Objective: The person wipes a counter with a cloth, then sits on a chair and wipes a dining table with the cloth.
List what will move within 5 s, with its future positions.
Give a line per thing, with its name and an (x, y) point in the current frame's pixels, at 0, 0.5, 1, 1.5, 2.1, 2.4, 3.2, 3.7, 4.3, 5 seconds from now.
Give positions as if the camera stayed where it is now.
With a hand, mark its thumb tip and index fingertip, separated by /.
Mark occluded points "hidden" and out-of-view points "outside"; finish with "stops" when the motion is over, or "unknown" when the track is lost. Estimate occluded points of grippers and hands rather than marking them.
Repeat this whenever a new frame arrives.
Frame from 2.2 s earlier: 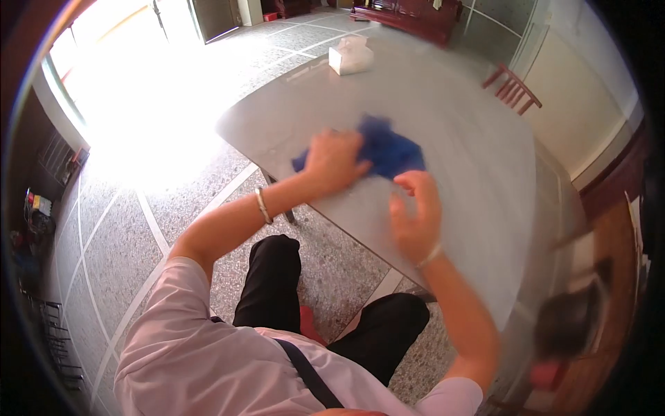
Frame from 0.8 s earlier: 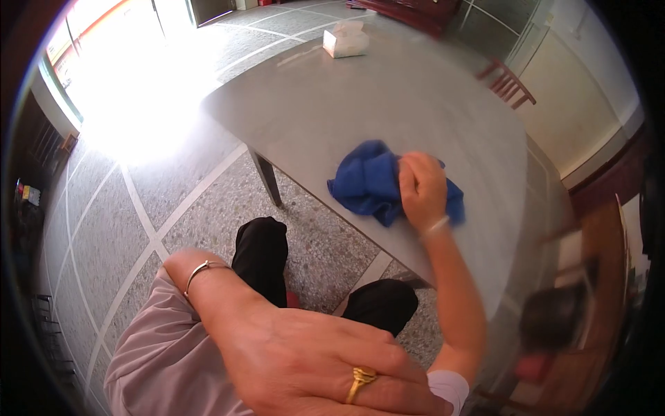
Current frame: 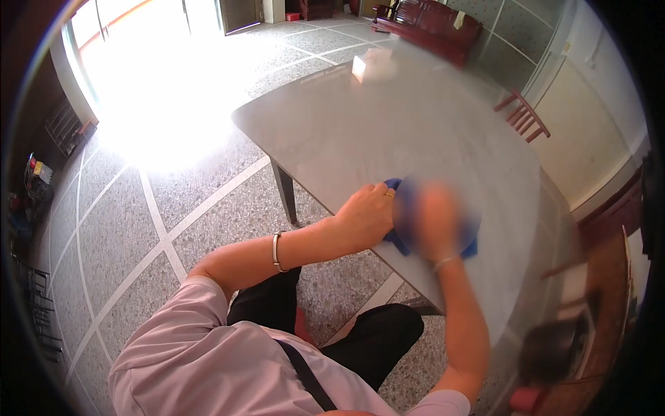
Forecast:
blue cloth: (414, 218) (416, 222) (408, 223) (404, 230) (455, 188) (361, 162) (466, 170) (437, 165) (357, 179) (353, 170)
left hand: (394, 227)/(389, 208) (399, 244)/(392, 231) (366, 323)/(376, 315) (330, 310)/(330, 303) (329, 303)/(329, 296) (328, 305)/(329, 298) (328, 302)/(329, 296) (331, 304)/(331, 296) (325, 304)/(324, 296) (323, 307)/(324, 299)
right hand: (420, 200)/(422, 200) (419, 200)/(421, 201) (416, 199)/(420, 199) (411, 247)/(430, 216) (453, 194)/(474, 200) (362, 170)/(387, 167) (465, 175)/(484, 177) (437, 177)/(457, 177) (359, 193)/(382, 184) (358, 180)/(380, 167)

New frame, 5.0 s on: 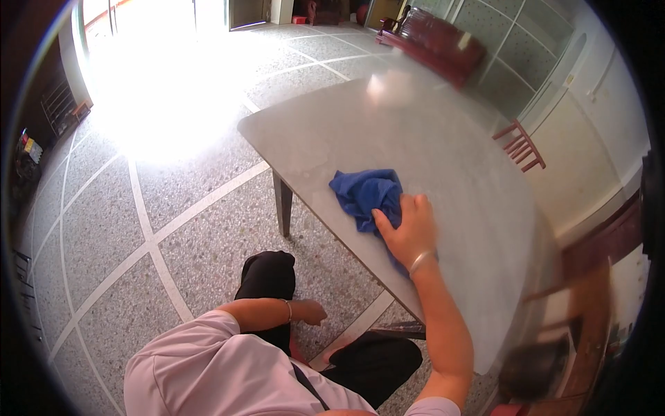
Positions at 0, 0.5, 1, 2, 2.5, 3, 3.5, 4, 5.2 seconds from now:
left hand: (318, 327)/(318, 318) (316, 327)/(317, 319) (317, 327)/(318, 319) (316, 327)/(318, 319) (317, 328)/(317, 319) (316, 327)/(316, 319) (317, 327)/(317, 320) (355, 338)/(353, 335) outside

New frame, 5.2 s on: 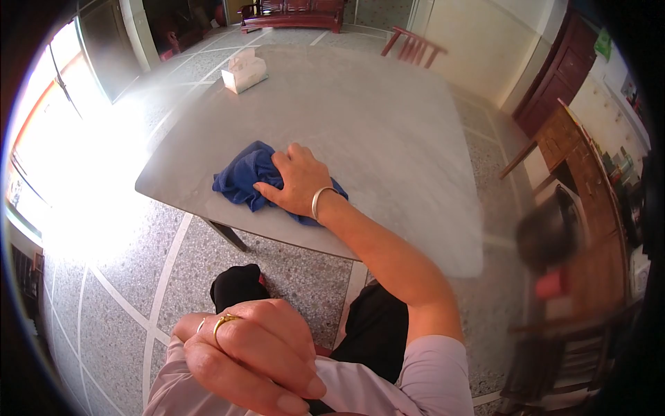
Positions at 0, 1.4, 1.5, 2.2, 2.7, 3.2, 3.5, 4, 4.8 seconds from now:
left hand: outside/(298, 405) outside outside outside outside outside outside outside outside

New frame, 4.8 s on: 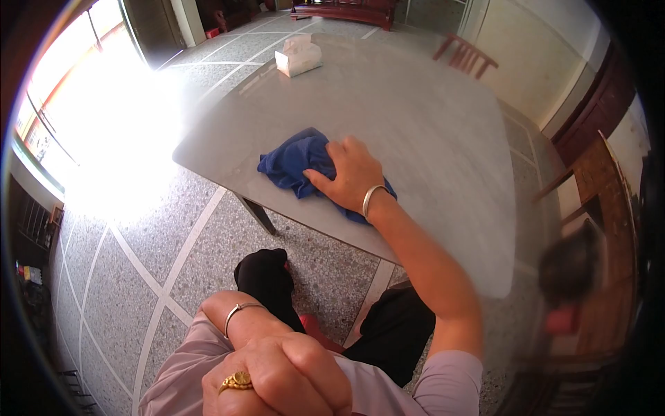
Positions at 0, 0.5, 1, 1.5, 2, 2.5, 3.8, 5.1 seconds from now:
left hand: outside outside outside outside/(325, 413) outside (337, 371)/(357, 356) (321, 321)/(321, 316) (321, 320)/(322, 317)

